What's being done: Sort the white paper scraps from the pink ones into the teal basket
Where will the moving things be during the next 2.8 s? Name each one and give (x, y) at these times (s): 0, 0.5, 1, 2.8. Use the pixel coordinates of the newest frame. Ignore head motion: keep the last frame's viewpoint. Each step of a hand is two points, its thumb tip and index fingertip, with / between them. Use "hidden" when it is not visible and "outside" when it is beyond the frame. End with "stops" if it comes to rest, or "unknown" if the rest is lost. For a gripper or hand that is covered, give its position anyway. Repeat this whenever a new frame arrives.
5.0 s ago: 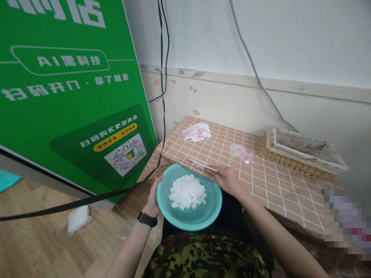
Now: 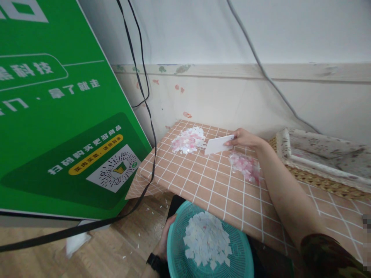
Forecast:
teal plastic basket: hidden (208, 246) (207, 246) (205, 274)
white scraper card: (219, 144) (223, 149) (216, 142) (268, 161)
right hand: (227, 145)/(227, 145) (230, 150)/(231, 151) (223, 143)/(223, 142) (270, 169)/(271, 173)

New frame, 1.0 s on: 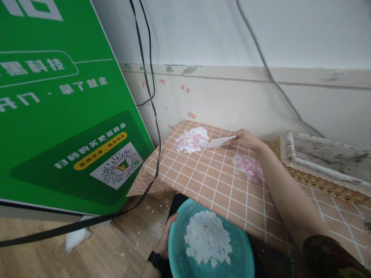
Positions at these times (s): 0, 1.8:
teal plastic basket: (211, 243) (210, 270)
white scraper card: (220, 142) (272, 162)
right hand: (227, 143)/(227, 143) (274, 171)/(275, 174)

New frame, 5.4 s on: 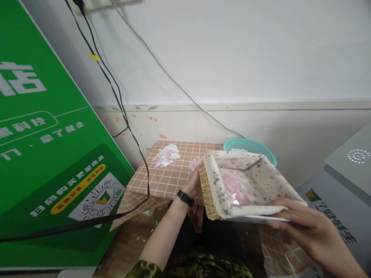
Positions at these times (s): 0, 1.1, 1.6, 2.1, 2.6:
white scraper card: (264, 219) outside (233, 195) (213, 178) (208, 181)
fabric-lined wicker basket: (246, 186) (158, 251) (181, 231) (188, 222) (196, 222)
left hand: (199, 171)/(207, 172) outside (154, 241)/(159, 237) (163, 223)/(169, 221) (168, 220)/(174, 217)
right hand: (274, 222)/(268, 221) outside (238, 200)/(243, 194) (221, 177)/(223, 172) (215, 179)/(216, 172)

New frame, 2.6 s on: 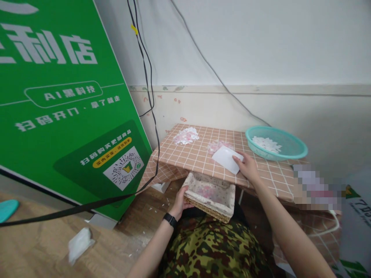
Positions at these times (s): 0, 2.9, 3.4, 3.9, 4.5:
white scraper card: (227, 159) (220, 157) (214, 162) (213, 156) (212, 159)
fabric-lined wicker basket: (209, 196) (202, 193) (200, 192) stops
left hand: (186, 187)/(190, 187) (178, 186)/(183, 186) unknown
right hand: (236, 157)/(236, 152) (228, 151)/(231, 153) (221, 157)/(223, 156) (220, 152)/(220, 151) (219, 155)/(218, 154)

